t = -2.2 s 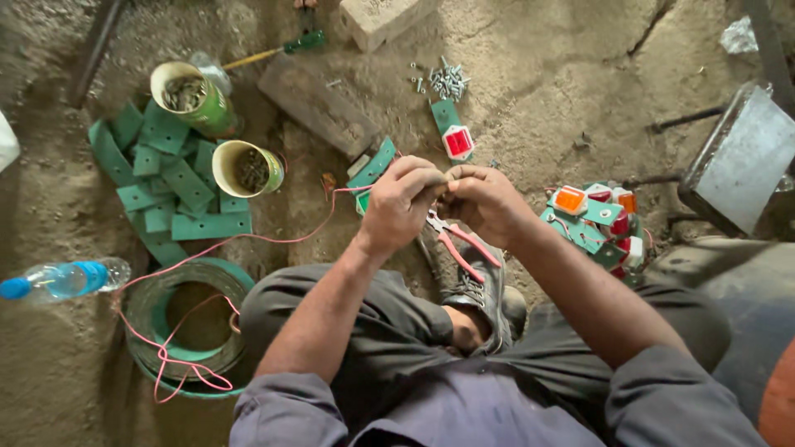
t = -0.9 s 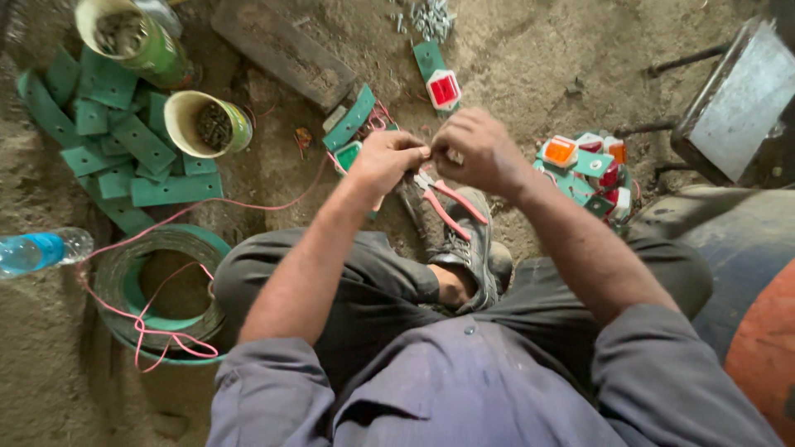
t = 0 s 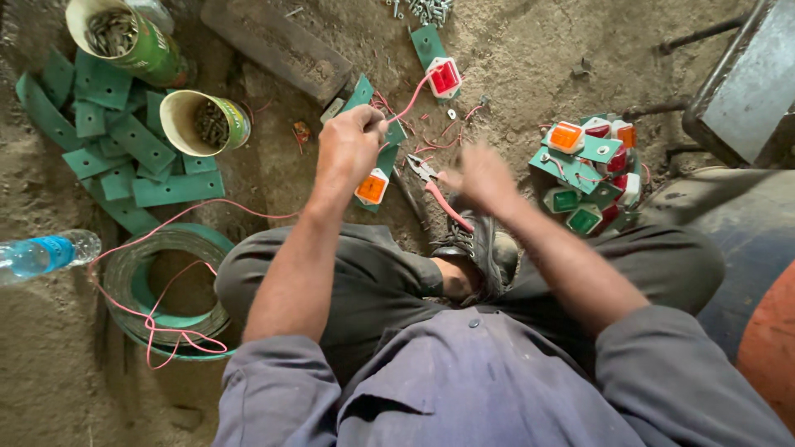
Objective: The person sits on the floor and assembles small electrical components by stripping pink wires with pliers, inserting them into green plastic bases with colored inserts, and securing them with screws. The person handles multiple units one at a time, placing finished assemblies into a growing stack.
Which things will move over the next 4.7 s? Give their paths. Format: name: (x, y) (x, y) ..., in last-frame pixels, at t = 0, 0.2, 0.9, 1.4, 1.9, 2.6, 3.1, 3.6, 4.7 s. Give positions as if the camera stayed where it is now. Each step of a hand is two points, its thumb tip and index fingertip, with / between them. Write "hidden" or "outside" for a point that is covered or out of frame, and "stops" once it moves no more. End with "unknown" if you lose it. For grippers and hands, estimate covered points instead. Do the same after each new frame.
pink-handled pliers: (435, 189) (430, 181) (406, 168) (402, 160) (418, 162) (425, 189) (427, 145) (421, 145) (469, 178)
long pink wire: (180, 212) (177, 216) (169, 223) (168, 222) (167, 237) (187, 242) (196, 242) stops
left hand: (384, 123)/(381, 120) (380, 116)/(379, 116) (389, 126)/(391, 122) (394, 129)/(392, 126) (408, 145)/(408, 81) (375, 91)/(376, 93) (391, 108)/(396, 109) (393, 113)/(393, 109) (400, 106)/(404, 115)
right hand: (441, 178)/(466, 160) (442, 199)/(450, 189) (432, 209)/(418, 182) (435, 200)/(424, 174) (425, 192)/(418, 186) (430, 221)/(419, 194) (449, 188)/(432, 142) (448, 171)/(442, 158) (453, 214)/(448, 209)

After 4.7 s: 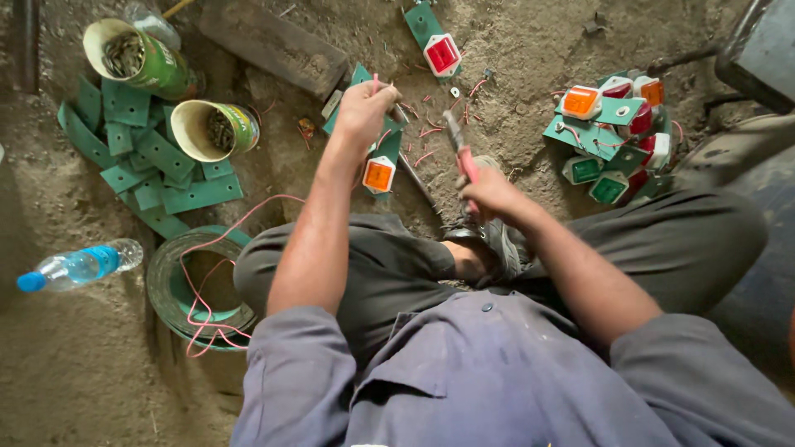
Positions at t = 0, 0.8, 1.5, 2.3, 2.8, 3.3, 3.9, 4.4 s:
pink-handled pliers: (462, 154) (450, 181) (437, 128) (435, 127) (433, 126) (432, 125) (433, 126) (422, 119)
left hand: (397, 90)/(402, 99) (325, 70)/(331, 62) (388, 99)/(397, 93) (400, 106)/(400, 98) (403, 105)/(397, 106) (402, 104)/(399, 97) (403, 107)/(409, 113) (420, 105)/(403, 109)
right hand: (464, 194)/(459, 190) (463, 205)/(464, 192) (455, 186)/(433, 154) (460, 178)/(440, 146) (460, 174)/(444, 147) (460, 177)/(435, 147) (459, 162)/(437, 139) (446, 175)/(425, 161)

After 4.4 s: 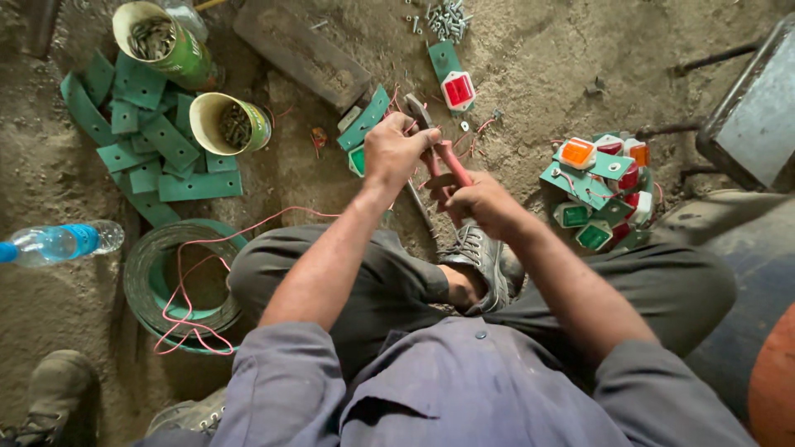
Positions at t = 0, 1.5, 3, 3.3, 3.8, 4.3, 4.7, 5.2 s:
pink-handled pliers: (435, 147) (435, 145) (456, 210) stops
long pink wire: (221, 240) (212, 238) (200, 242) (201, 240) (211, 232) (213, 239) (207, 235) (212, 239)
left hand: (437, 133)/(420, 134) (432, 133)/(422, 130) (426, 146)/(426, 155) (427, 158)/(422, 147) (419, 154)/(422, 149) (423, 152)/(424, 150) (425, 157)/(428, 152) (432, 154)/(432, 151)
right hand: (452, 202)/(432, 186) (451, 197)/(430, 176) (443, 158)/(427, 142) (445, 154)/(446, 147) (447, 173)/(453, 121) (455, 142)/(467, 147) (451, 171)/(455, 137) (471, 139)/(473, 154)

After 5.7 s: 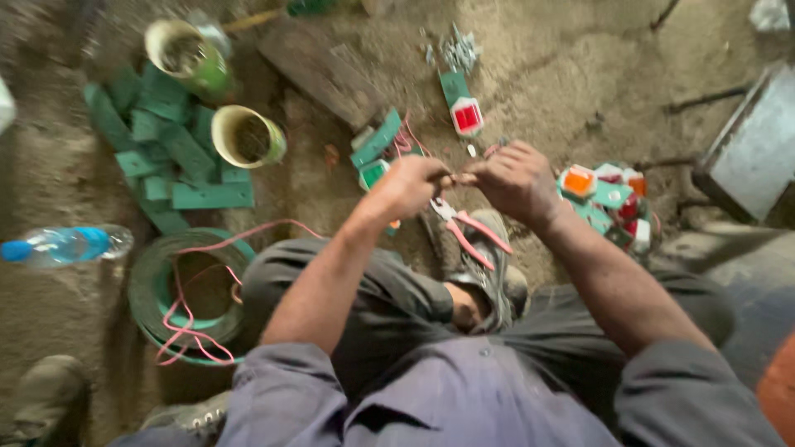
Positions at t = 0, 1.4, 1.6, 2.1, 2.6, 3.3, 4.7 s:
long pink wire: (214, 246) (221, 256) (225, 254) (233, 257) (240, 254) (246, 250) (233, 248)
left hand: (447, 184)/(447, 180) (458, 173)/(466, 148) (452, 164)/(469, 149) (459, 166)/(460, 166) (453, 165)/(455, 169) (455, 184)/(456, 176) (459, 179)/(460, 183)
right hand: (463, 179)/(468, 169) (470, 161)/(455, 158) (469, 158)/(458, 161) (470, 174)/(465, 172) (461, 173)/(465, 171) (472, 187)/(463, 189) (468, 187)/(470, 182)

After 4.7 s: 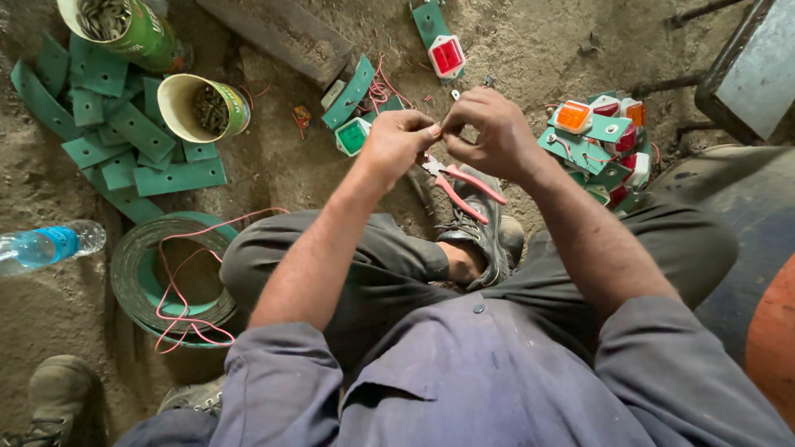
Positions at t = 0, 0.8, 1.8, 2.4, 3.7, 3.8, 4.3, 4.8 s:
pink-handled pliers: (456, 185) (456, 185) (441, 145) (427, 128) (451, 143) (445, 132) (435, 128) (436, 140)
left hand: (441, 128)/(443, 132) (400, 114)/(397, 111) (400, 108)/(405, 109) (400, 110)/(402, 112) (394, 103)/(392, 96) (401, 105)/(402, 98) (411, 105)/(410, 98) (407, 115)/(408, 131)
right hand: (450, 136)/(453, 129) (466, 127)/(479, 121) (447, 190)/(430, 158) (431, 173)/(444, 148) (456, 201)/(438, 171) (452, 190)/(436, 151) (453, 157)/(439, 148) (453, 190)/(438, 181)

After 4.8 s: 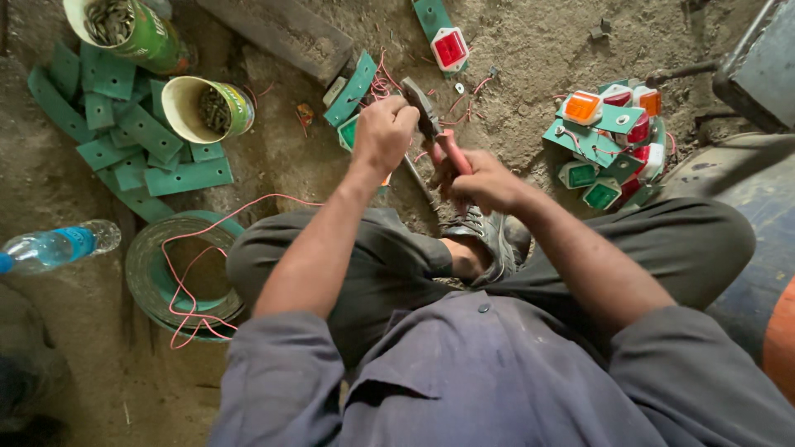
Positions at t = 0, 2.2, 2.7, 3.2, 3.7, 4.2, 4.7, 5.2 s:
pink-handled pliers: (437, 134) (464, 183) (464, 183) (464, 183) (464, 183) (464, 183) (464, 183) (455, 179)
curved green base with light: (352, 88) (352, 88) (352, 88) (333, 96) (340, 91) (366, 92) (397, 120) (374, 113)
left hand: (407, 110)/(408, 126) (325, 111)/(300, 107) (341, 104)/(330, 88) (313, 100)/(313, 99) (347, 110)/(353, 107) (370, 93)/(363, 90) (381, 112)/(381, 108) (371, 105)/(373, 109)
right hand: (456, 185)/(441, 176) (655, 419)/(669, 413) (423, 266)/(422, 260) (428, 235)/(426, 230) (445, 219)/(447, 206) (448, 187)/(451, 179) (369, 105)/(367, 100) (405, 74)/(407, 73)

